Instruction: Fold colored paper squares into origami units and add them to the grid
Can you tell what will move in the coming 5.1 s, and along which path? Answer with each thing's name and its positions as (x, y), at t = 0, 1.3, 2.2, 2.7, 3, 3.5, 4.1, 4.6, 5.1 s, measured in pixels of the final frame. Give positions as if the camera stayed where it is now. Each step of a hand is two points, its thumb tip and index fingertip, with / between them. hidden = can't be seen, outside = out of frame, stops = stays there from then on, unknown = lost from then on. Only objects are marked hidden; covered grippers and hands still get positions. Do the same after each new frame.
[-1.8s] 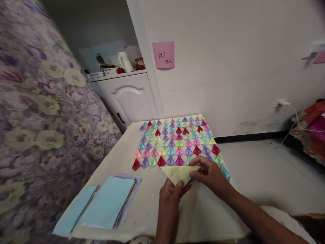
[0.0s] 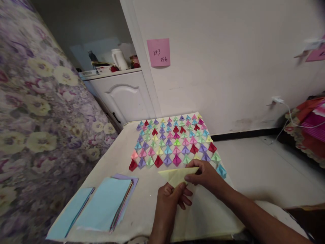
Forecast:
left hand: (186, 182)/(189, 190) (182, 181)/(183, 192) (183, 181)/(185, 190) (184, 182)/(185, 191) (179, 181)/(180, 182) (180, 183)/(178, 180) (181, 182)/(181, 178) (182, 182)/(181, 177) (181, 182)/(180, 175)
right hand: (187, 179)/(187, 174) (197, 163)/(197, 156) (183, 180)/(183, 183) (185, 177)/(185, 178) (183, 182)/(182, 184) (189, 176)/(184, 170) (190, 176)/(182, 174) (190, 177)/(183, 177) (189, 178)/(183, 177)

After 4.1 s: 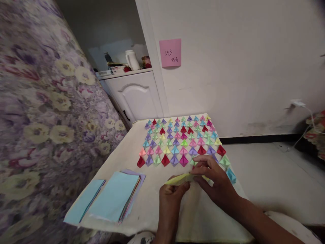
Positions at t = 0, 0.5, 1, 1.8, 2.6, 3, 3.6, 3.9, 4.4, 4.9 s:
pale yellow folded paper: (183, 178) (182, 178) (183, 178) (184, 178) (185, 184) (187, 178) (189, 177) (189, 179) (195, 194) (198, 199)
left hand: (189, 182)/(189, 178) (190, 181)/(189, 176) (189, 181)/(188, 175) (189, 182)/(187, 176) (189, 182)/(188, 175) (195, 183)/(194, 178) (196, 184)/(196, 185) (193, 187)/(195, 182) (196, 203)/(197, 179) (200, 205)/(201, 201)
right hand: (198, 176)/(191, 174) (198, 177)/(191, 177) (198, 179)/(192, 176) (196, 179)/(194, 178) (200, 178)/(196, 181) (197, 179)/(195, 180) (198, 182)/(196, 182) (199, 184)/(195, 181) (201, 200)/(192, 191) (205, 207)/(198, 202)

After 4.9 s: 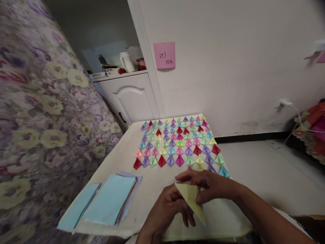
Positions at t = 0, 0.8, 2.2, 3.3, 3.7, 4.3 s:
pale yellow folded paper: (191, 197) (184, 184) (185, 178) (187, 184) (188, 185) (188, 182)
left hand: (193, 203)/(195, 199) (184, 189)/(182, 190) (179, 179)/(179, 176) (184, 182)/(187, 171) (181, 179)/(182, 186) (192, 185)/(191, 194)
right hand: (198, 205)/(191, 200) (195, 188)/(188, 183) (187, 182)/(185, 174) (184, 179)/(188, 183) (187, 173)/(193, 180) (189, 171)/(194, 178)

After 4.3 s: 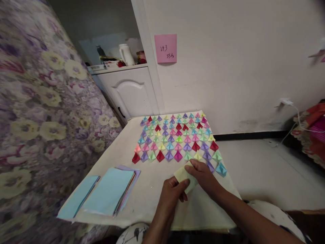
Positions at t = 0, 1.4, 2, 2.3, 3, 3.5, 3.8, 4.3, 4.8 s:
pale yellow folded paper: (185, 176) (184, 171) (183, 172) (181, 171) (179, 169) stops
left hand: (189, 180)/(188, 188) (187, 179)/(187, 179) (187, 178)/(188, 172) (185, 177)/(186, 172) (183, 176)/(183, 172) (183, 177)/(184, 173) (180, 178)/(181, 180) (178, 176)/(178, 181) (181, 176)/(181, 180)
right hand: (186, 166)/(192, 173) (186, 172)/(184, 174) (185, 174)/(188, 175) (186, 172)/(186, 168) (184, 174)/(184, 174) (183, 175)/(182, 178) (184, 178)/(178, 177) (188, 175)/(180, 176) (184, 176)/(184, 171)

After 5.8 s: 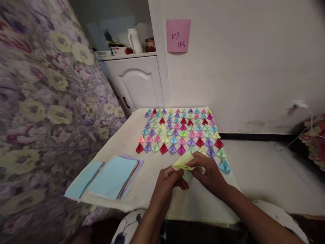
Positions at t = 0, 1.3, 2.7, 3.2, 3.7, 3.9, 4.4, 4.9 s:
left hand: (183, 170)/(187, 175) (177, 172)/(184, 181) (184, 167)/(187, 168) (184, 168)/(185, 170) (185, 168)/(185, 170) (186, 169)/(186, 172) (186, 169)/(187, 175) (183, 168)/(183, 173)
right hand: (191, 168)/(187, 169) (194, 173)/(185, 173) (191, 169)/(188, 161) (192, 166)/(191, 168) (188, 167)/(191, 171) (190, 164)/(192, 170) (190, 164)/(193, 168) (186, 173)/(186, 174)

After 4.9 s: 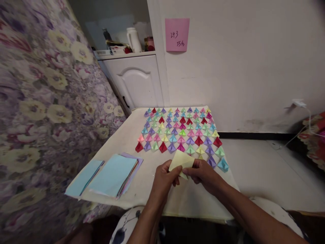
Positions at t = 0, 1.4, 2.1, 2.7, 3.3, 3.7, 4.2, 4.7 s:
left hand: (182, 166)/(182, 171) (180, 166)/(181, 165) (184, 169)/(185, 166) (180, 164)/(181, 164) (182, 165)/(183, 163) (182, 166)/(182, 166) (182, 166)/(181, 165) (181, 165)/(174, 157)
right hand: (185, 171)/(185, 171) (181, 177)/(186, 178) (187, 163)/(190, 168) (188, 165)/(186, 158) (185, 167)/(181, 162) (185, 166)/(182, 161) (185, 166)/(183, 162) (186, 165)/(183, 164)

